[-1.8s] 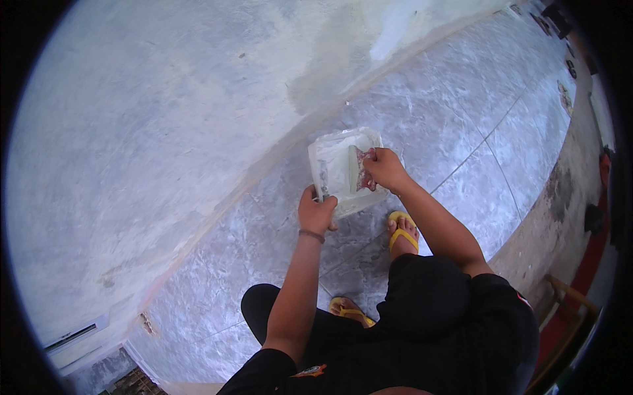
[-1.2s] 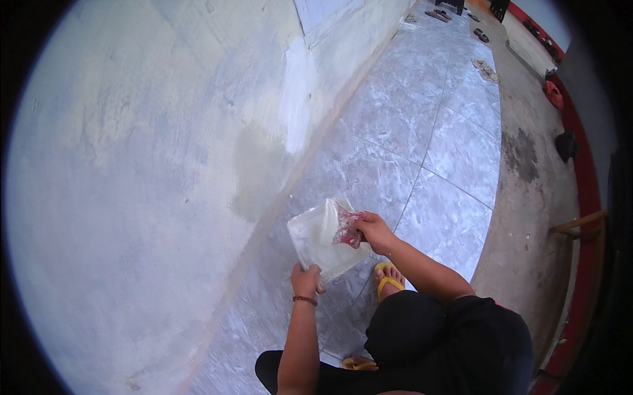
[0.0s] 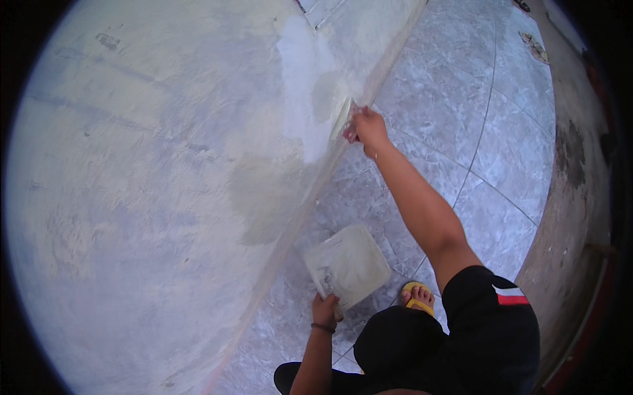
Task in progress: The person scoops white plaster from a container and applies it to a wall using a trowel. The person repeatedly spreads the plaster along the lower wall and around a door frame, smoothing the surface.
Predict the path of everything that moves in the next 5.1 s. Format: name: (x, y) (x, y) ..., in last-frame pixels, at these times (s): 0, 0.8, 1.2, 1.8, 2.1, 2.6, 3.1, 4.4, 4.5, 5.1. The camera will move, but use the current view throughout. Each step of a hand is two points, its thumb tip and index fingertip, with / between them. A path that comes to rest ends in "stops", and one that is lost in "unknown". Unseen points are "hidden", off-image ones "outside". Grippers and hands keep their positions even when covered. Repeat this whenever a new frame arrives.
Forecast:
white plastic plaster container: (348, 267) (340, 278) (343, 278) (346, 277) (344, 277) (345, 279) (343, 280) (340, 280) (339, 279) (322, 282)
red plaster scraper: (348, 120) (319, 52) (335, 102) (303, 59) (344, 62) (337, 52) (353, 94) (332, 206) (344, 236) (346, 269)
left hand: (335, 297)/(334, 289) (329, 309)/(327, 301) (330, 308)/(328, 301) (333, 308)/(333, 301) (332, 309)/(332, 299) (333, 311)/(333, 302) (331, 314)/(330, 303) (331, 308)/(329, 300) (331, 308)/(329, 300) (327, 306)/(320, 299)
right hand: (354, 107)/(347, 110) (317, 73)/(321, 60) (336, 86)/(336, 87) (306, 85)/(304, 63) (347, 60)/(343, 50) (345, 60)/(338, 45) (359, 101)/(356, 87) (349, 202)/(343, 193) (356, 231)/(350, 220) (340, 263)/(340, 259)

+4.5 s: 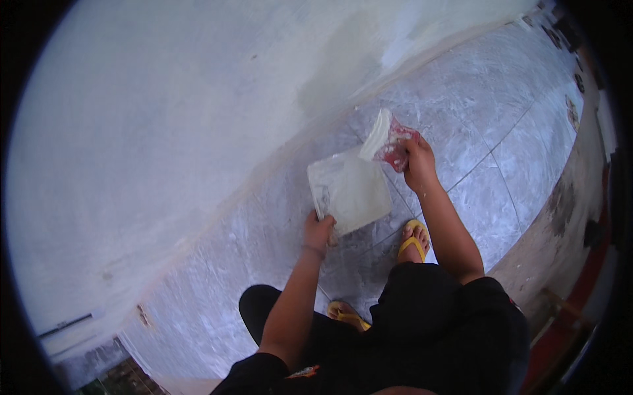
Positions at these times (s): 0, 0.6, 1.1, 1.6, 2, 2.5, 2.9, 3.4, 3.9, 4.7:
white plastic plaster container: (349, 191) (341, 182) (320, 182) (318, 183) (325, 180) (318, 185) (309, 182) (309, 180) (307, 192) (300, 195)
red plaster scraper: (388, 140) (366, 179) (338, 185) (337, 173) (345, 182) (328, 170) (300, 128) (312, 98) (285, 123) (310, 118)
left hand: (331, 218)/(329, 211) (336, 209)/(324, 204) (326, 207)/(316, 205) (318, 211)/(314, 210) (324, 209)/(321, 205) (315, 211)/(314, 208) (301, 210)/(302, 209) (301, 208)/(303, 206) (299, 219)/(299, 218) (294, 223)/(294, 220)
right hand: (403, 138)/(399, 128) (364, 169)/(364, 167) (333, 175)/(332, 177) (345, 161)/(339, 158) (345, 168)/(342, 167) (342, 162)/(331, 156) (305, 117)/(300, 118) (327, 82)/(311, 87) (300, 115)/(290, 116) (324, 111)/(314, 108)

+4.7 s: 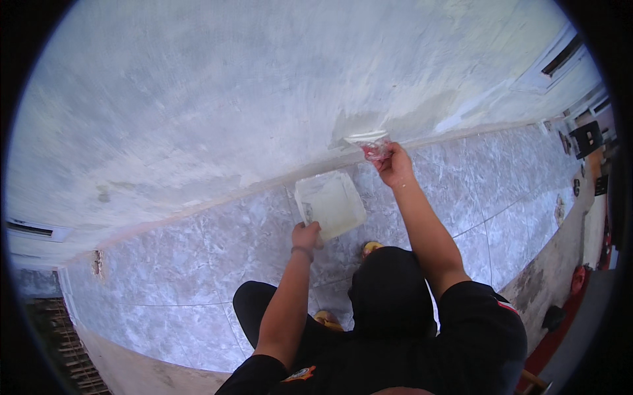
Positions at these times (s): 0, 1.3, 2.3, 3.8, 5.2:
white plastic plaster container: (330, 204) (450, 273) hidden hidden hidden
red plaster scraper: (372, 145) (546, 285) hidden hidden hidden
left hand: (317, 226)/(315, 225) (377, 386)/(322, 340) unknown
right hand: (386, 144)/(377, 139) (549, 312)/(531, 274) unknown

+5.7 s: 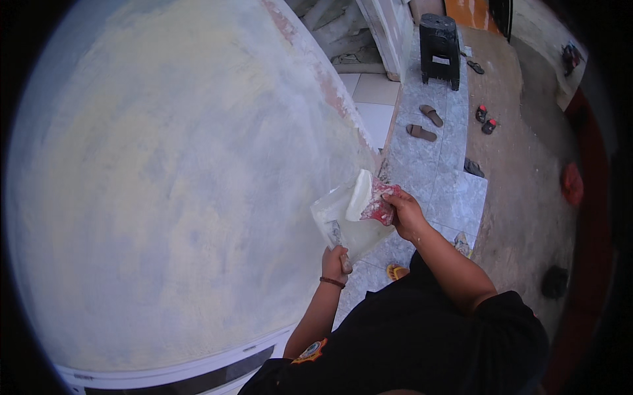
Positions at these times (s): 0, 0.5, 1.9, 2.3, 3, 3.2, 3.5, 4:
white plastic plaster container: (351, 219) (356, 184) (350, 193) (343, 190) (343, 199) (343, 202) (341, 196) (338, 191)
red plaster scraper: (372, 199) (364, 128) (297, 50) (324, 109) (312, 73) (305, 100) (325, 79) (322, 127)
left hand: (344, 250)/(341, 245) (352, 209)/(347, 207) (346, 219)/(343, 214) (341, 222)/(338, 218) (341, 229)/(338, 225) (341, 232)/(337, 228) (340, 225)/(337, 220) (334, 217)/(336, 217)
right hand: (386, 196)/(381, 191) (374, 125)/(370, 123) (297, 52)/(297, 53) (330, 109)/(326, 109) (310, 88)/(309, 75) (312, 108)/(310, 98) (323, 83)/(322, 84) (327, 127)/(323, 124)

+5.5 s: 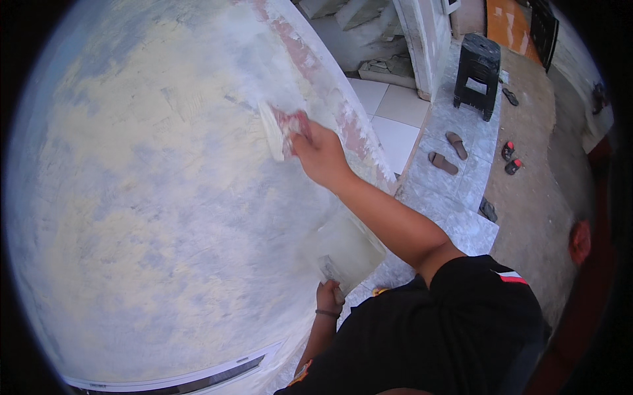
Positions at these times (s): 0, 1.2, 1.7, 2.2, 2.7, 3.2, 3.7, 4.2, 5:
white plastic plaster container: (342, 250) (344, 243) (339, 251) (345, 246) (376, 235) (413, 187) (431, 144) (426, 91) (431, 63)
red plaster scraper: (284, 131) (310, 128) (345, 154) (355, 228) (404, 228) (438, 178) (450, 137) (442, 85) (436, 53)
left hand: (337, 283)/(335, 278) (342, 280)/(338, 278) (336, 283)/(335, 283) (340, 279)/(338, 277) (358, 266)/(357, 261) (400, 212)/(400, 210) (424, 168)/(426, 166) (425, 110)/(425, 110) (443, 78)/(441, 79)
right hand: (298, 139)/(294, 125) (322, 129)/(314, 118) (359, 153)/(349, 146) (359, 228)/(362, 225) (439, 224)/(445, 216) (520, 207)/(523, 203) (529, 104)/(516, 96) (515, 28)/(510, 22) outside

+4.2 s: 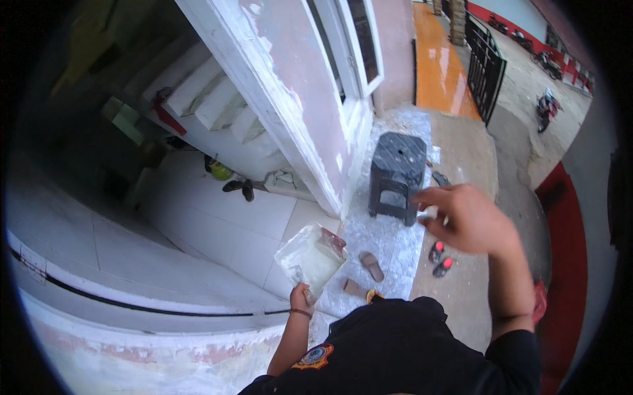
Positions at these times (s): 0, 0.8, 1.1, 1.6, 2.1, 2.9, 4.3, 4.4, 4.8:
white plastic plaster container: (311, 257) (317, 217) (316, 242) (318, 262) (322, 241) (330, 207) (321, 206) stops
red plaster scraper: (332, 244) (328, 196) (321, 218) (315, 236) (324, 218) (333, 186) (318, 193) (315, 189) (317, 186)
left hand: (306, 286)/(308, 284) (329, 244)/(328, 243) (335, 263)/(330, 260) (339, 277)/(334, 272) (340, 260)/(339, 255) (353, 227)/(339, 233) (335, 225)/(325, 234) stops
right hand: (431, 226)/(426, 208) (316, 104)/(306, 87) (254, 62)/(244, 44) (331, 89)/(328, 88) (409, 162)/(409, 161) (340, 182)/(338, 181) (326, 192)/(324, 190) (323, 188)/(320, 187) (327, 188)/(326, 185)

